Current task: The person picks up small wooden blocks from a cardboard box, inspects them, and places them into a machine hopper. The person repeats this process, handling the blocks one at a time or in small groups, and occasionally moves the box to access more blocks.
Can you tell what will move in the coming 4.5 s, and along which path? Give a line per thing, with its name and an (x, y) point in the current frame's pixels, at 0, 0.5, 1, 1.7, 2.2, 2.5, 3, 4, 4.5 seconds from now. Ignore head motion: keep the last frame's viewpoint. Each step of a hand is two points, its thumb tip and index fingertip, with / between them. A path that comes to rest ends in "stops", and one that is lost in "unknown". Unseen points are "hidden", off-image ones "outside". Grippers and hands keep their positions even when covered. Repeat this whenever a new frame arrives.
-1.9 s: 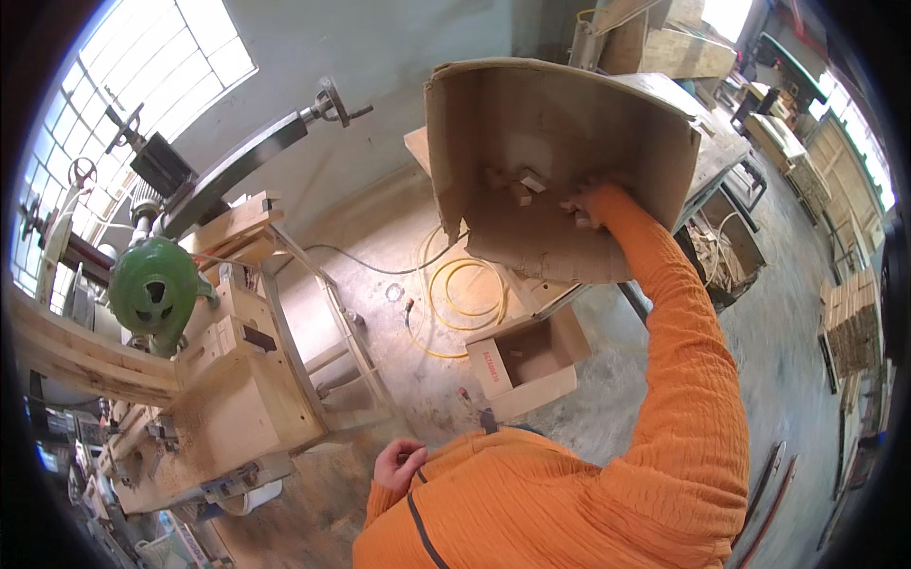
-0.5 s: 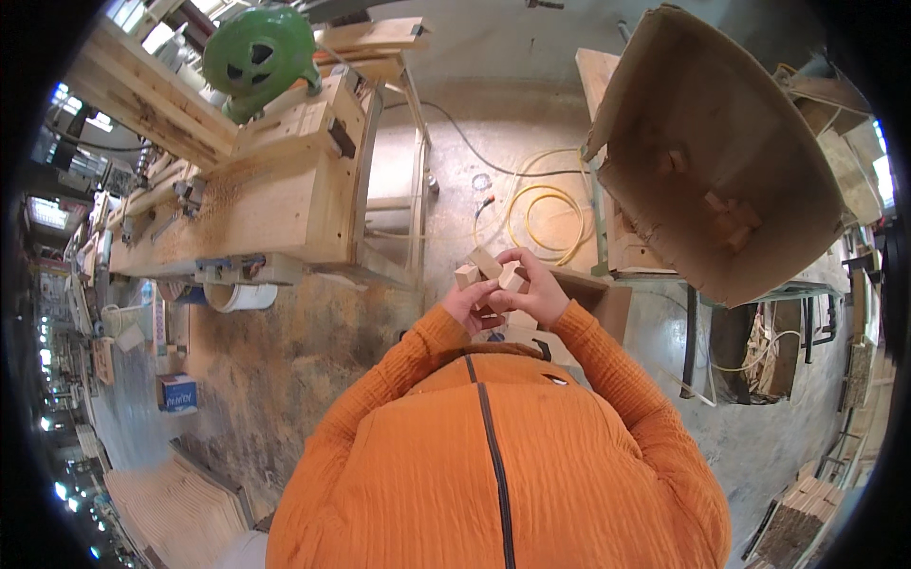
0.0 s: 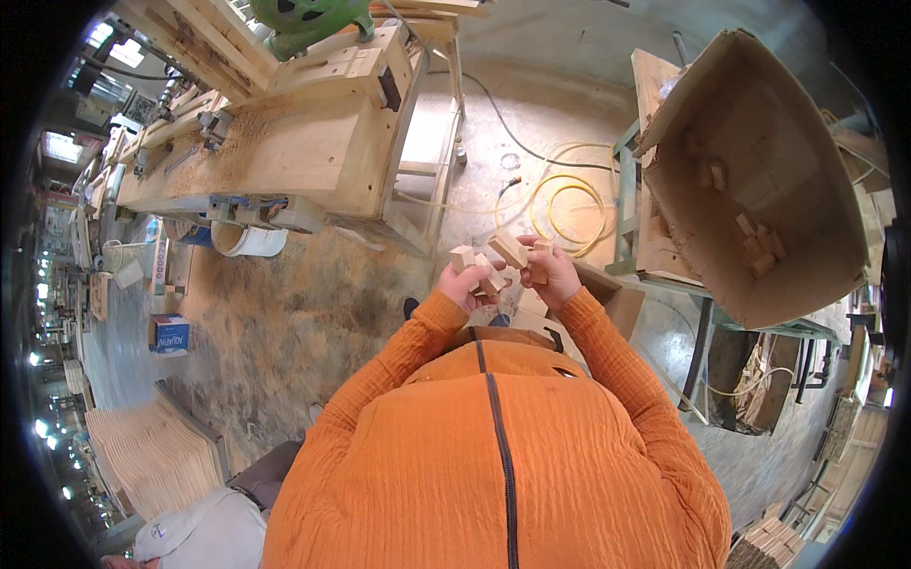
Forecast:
bunch of small wooden blocks: (497, 262) (489, 271) (476, 277) (476, 268) (458, 252) (472, 250) (454, 264) (409, 254) (132, 60)
left hand: (488, 266)/(491, 251) (489, 282)/(485, 257) (482, 282)/(474, 256) (481, 277)/(470, 251) (465, 259)/(459, 243) (460, 272)/(443, 250) (459, 272)/(455, 257) (409, 244)/(425, 234) (252, 219)/(261, 197)
right hand: (531, 254)/(520, 242) (504, 283)/(507, 262) (528, 281)/(518, 249) (510, 263)/(508, 231) (471, 276)/(486, 221) (474, 276)/(492, 224) (462, 297)/(478, 233) (428, 289)/(405, 217) unknown

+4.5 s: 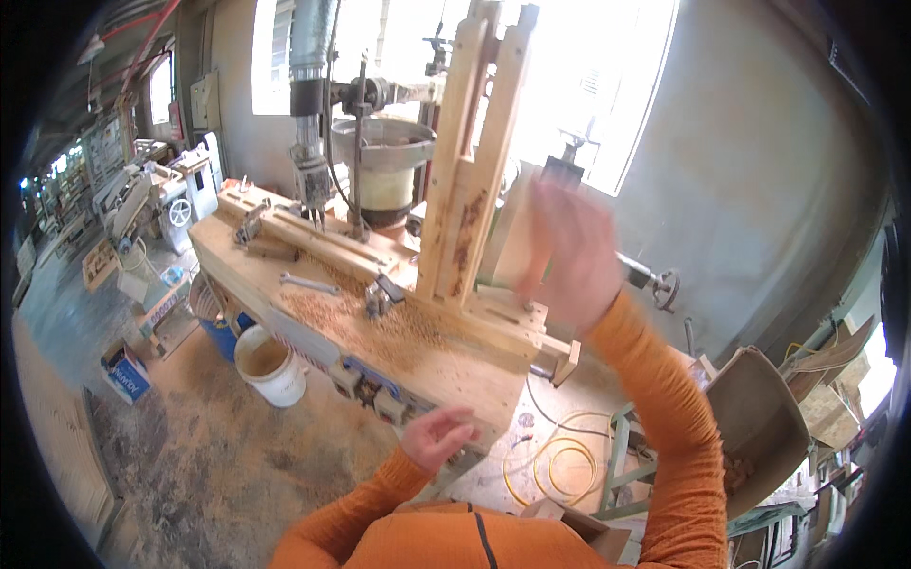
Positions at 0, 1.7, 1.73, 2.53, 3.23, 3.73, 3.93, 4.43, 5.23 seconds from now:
bunch of small wooden blocks: (518, 239) (508, 12) (507, 11) hidden hidden hidden hidden hidden hidden
bunch of small wooden blocks: (710, 437) (710, 437) (710, 437) (710, 437) (712, 433) (699, 426) (699, 420) (698, 437) (598, 482)
left hand: (465, 429)/(470, 413) (417, 471)/(426, 456) (415, 471)/(425, 456) (446, 478)/(451, 481) (553, 514)/(554, 512) (567, 517)/(566, 514) (573, 516)/(571, 516) (592, 496)/(590, 501) (551, 485)/(562, 485)
right hand: (521, 272)/(537, 184) (497, 17)/(503, 12) (500, 21)/(507, 14) (777, 278)/(774, 269) (707, 435)/(713, 425) (699, 416)/(695, 418) (690, 415)/(697, 413) (707, 437)/(698, 423) (617, 490)/(606, 468)

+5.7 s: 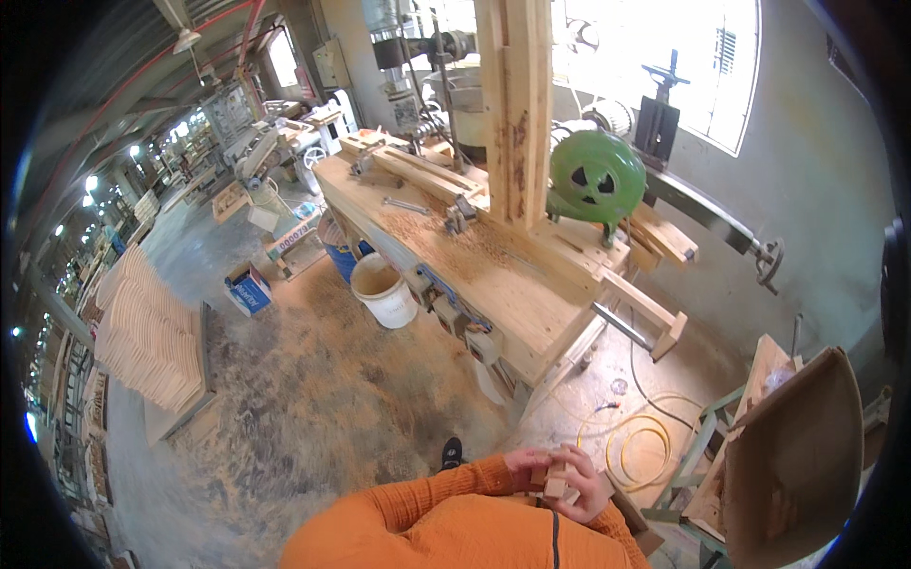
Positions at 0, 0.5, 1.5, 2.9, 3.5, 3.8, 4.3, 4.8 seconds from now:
bunch of small wooden blocks: (554, 479) (516, 432) (456, 379) (448, 371) (446, 381) (451, 400) (467, 437) (472, 472)
left hand: (550, 459)/(569, 456) (504, 410)/(522, 411) (438, 343)/(458, 355) (430, 361)/(454, 342) (427, 366)/(457, 342) (434, 377)/(467, 383) (457, 406)/(479, 426) (471, 454)/(483, 470)
right hand: (554, 501)/(554, 475) (500, 452)/(503, 425) (430, 369)/(440, 352) (443, 362)/(457, 348) (442, 370)/(456, 361) (447, 396)/(464, 388) (452, 438)/(482, 422) (457, 477)/(484, 457)

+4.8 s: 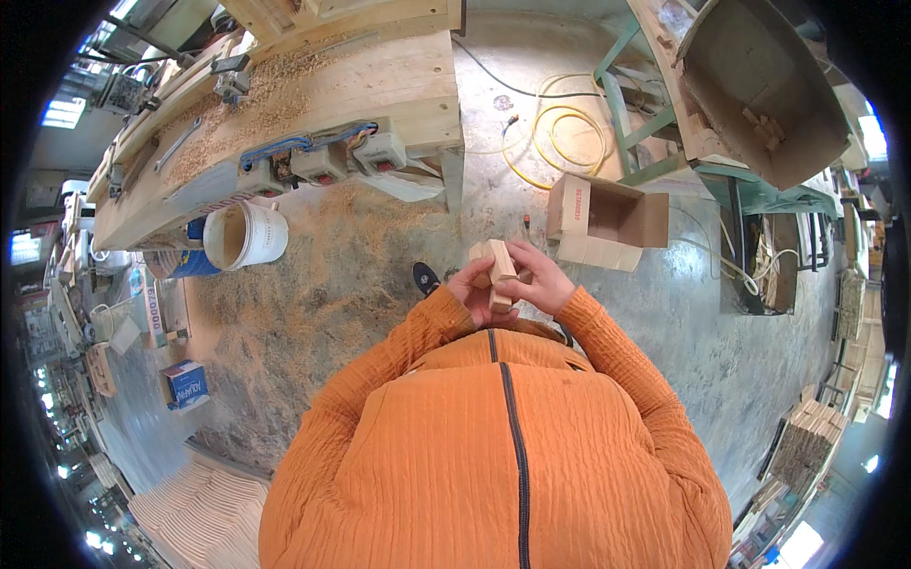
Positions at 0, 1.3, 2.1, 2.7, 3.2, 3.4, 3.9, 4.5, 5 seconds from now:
bunch of small wooden blocks: (495, 272) (526, 266) (529, 268) (532, 277) (535, 290) (535, 294) (529, 293) (523, 282) (536, 285)
left hand: (488, 257)/(511, 260) (533, 282)/(530, 253) (531, 281)/(535, 255) (534, 291)/(534, 264) (535, 300)/(533, 278) (528, 298)/(532, 277) (527, 298)/(531, 274) (530, 290)/(531, 271) (537, 298)/(538, 277)
right hand: (503, 290)/(498, 247) (547, 275)/(542, 248) (553, 283)/(542, 251) (545, 296)/(546, 262) (551, 301)/(549, 281) (552, 302)/(551, 285) (547, 302)/(544, 284) (577, 274)/(574, 254) (556, 292)/(551, 268)

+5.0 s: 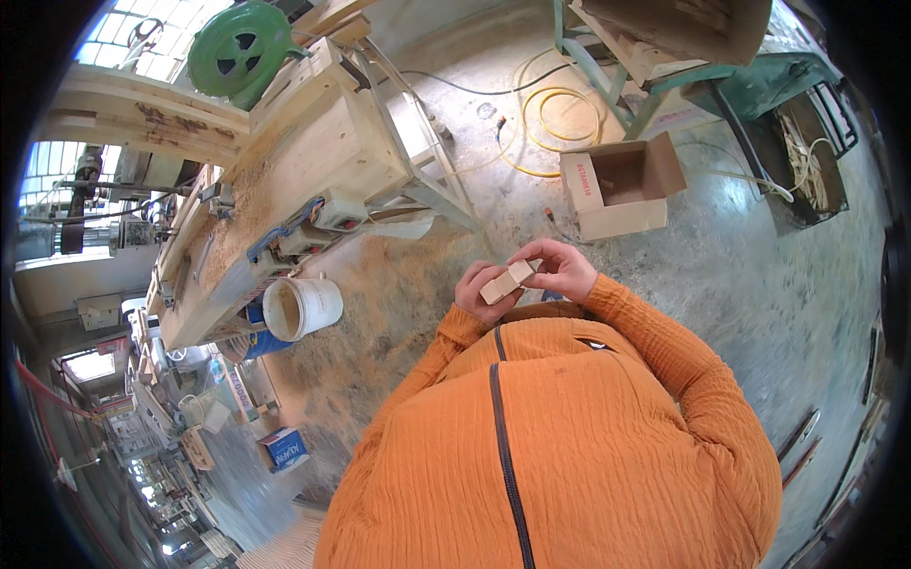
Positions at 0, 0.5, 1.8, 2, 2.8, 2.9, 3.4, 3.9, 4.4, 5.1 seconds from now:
left hand: (517, 291)/(507, 271) (510, 296)/(506, 272) (521, 303)/(501, 282) (523, 304)/(503, 281) (504, 310)/(492, 279) (504, 310)/(494, 282) (505, 307)/(501, 283) (506, 309)/(500, 286) (508, 306)/(501, 283) (508, 283)/(508, 280)
right hand: (527, 281)/(516, 259) (524, 288)/(513, 264) (522, 304)/(509, 284) (521, 310)/(507, 291) (520, 299)/(510, 280) (519, 299)/(509, 280) (522, 302)/(512, 283) (523, 303)/(510, 283) (536, 288)/(514, 268) (523, 265)/(526, 255)

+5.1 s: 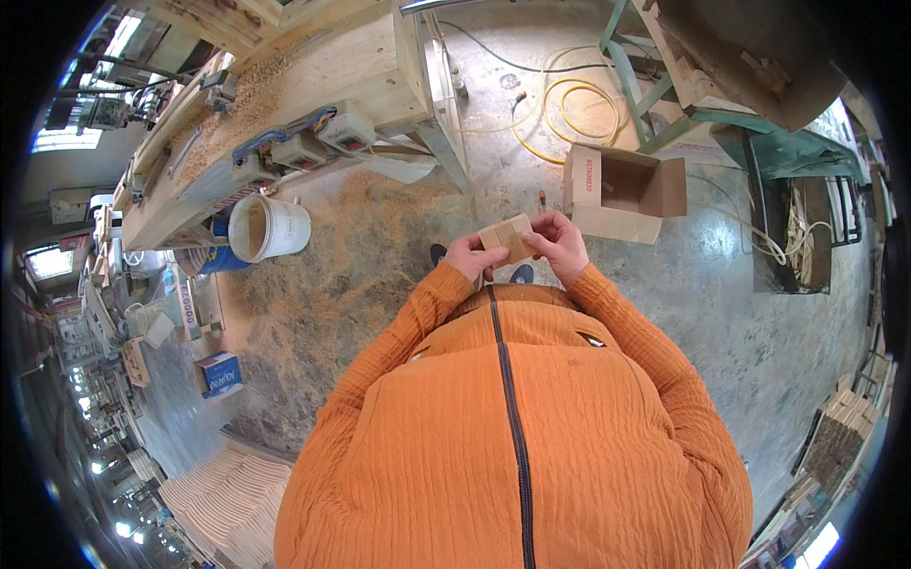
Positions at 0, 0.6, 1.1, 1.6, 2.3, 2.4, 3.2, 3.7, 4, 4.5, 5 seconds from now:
bunch of small wooden blocks: (508, 239) (498, 220) (472, 225) (232, 47) hidden hidden hidden hidden (88, 131) (128, 128) hidden
left hand: (504, 249)/(502, 246) (504, 221)/(500, 234) (466, 225)/(488, 231) (337, 165)/(371, 151) (312, 215)/(325, 195) (312, 214)/(325, 195) (322, 212)/(333, 196) (310, 206)/(323, 191) (145, 148)/(159, 117) (146, 128)/(146, 113) (149, 127)/(152, 109)
right hand: (526, 235)/(530, 226) (504, 241)/(519, 187) (487, 254)/(483, 186) (286, 52)/(211, 4) unknown

